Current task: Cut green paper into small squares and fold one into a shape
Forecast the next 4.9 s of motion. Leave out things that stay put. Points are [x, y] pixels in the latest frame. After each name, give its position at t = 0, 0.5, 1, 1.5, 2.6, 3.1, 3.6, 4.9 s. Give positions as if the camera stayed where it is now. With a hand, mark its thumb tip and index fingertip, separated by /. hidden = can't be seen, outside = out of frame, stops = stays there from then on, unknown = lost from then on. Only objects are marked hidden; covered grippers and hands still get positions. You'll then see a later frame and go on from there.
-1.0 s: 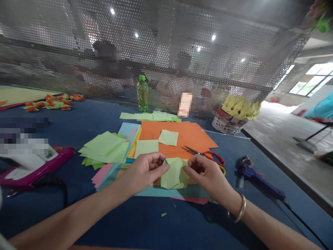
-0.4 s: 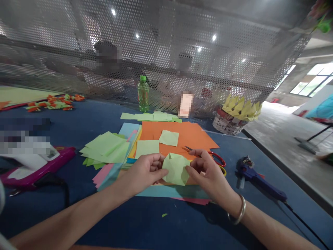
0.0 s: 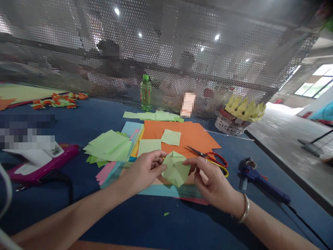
creased light green paper square: [176, 169] [176, 176] [178, 172] [177, 173] [177, 172] [178, 173] [178, 179] [179, 179]
small light green paper square: [171, 137] [171, 137] [171, 137] [171, 137] [171, 137] [171, 137] [171, 137] [172, 151]
left hand: [168, 166]/[171, 160] [158, 170]/[170, 163] [172, 179]/[172, 179] [166, 177]/[168, 185] [174, 166]/[164, 173] [171, 170]/[165, 175] [174, 168]/[169, 171] [167, 154]/[166, 154]
right hand: [198, 175]/[185, 166] [190, 178]/[182, 181] [189, 178]/[185, 181] [188, 183]/[186, 187] [183, 170]/[187, 177] [184, 167]/[187, 173] [177, 132]/[179, 129] [184, 152]/[187, 157]

